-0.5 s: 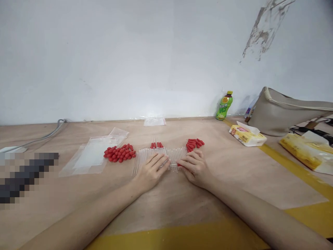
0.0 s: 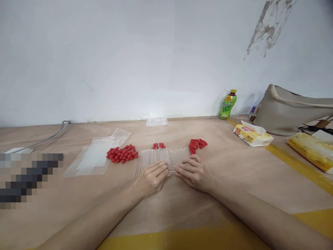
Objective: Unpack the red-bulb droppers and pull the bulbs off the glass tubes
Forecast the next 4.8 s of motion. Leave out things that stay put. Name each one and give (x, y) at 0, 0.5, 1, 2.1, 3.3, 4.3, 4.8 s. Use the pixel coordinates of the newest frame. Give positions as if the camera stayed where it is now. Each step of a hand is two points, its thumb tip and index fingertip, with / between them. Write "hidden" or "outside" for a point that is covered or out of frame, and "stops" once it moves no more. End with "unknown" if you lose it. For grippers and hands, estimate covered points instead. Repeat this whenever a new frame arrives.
clear glass dropper tube: (171, 172) (172, 172) (157, 156) hidden hidden hidden hidden
red rubber bulb: (189, 157) (196, 149) (202, 142) hidden hidden hidden hidden
glass dropper with red bulb: (163, 143) (163, 143) (163, 143) (163, 143) (169, 134) (175, 169) (176, 171)
left hand: (168, 175)/(171, 172) (167, 175)/(170, 173) (155, 158)/(161, 152) (180, 174)/(179, 158) (180, 166)/(171, 152) (172, 173)/(174, 170) (171, 174)/(173, 173)
right hand: (179, 172)/(175, 170) (184, 172)/(177, 172) (203, 139)/(199, 136) (201, 135)/(202, 137) (170, 137)/(173, 140) (181, 171)/(178, 169) (185, 172)/(179, 171)

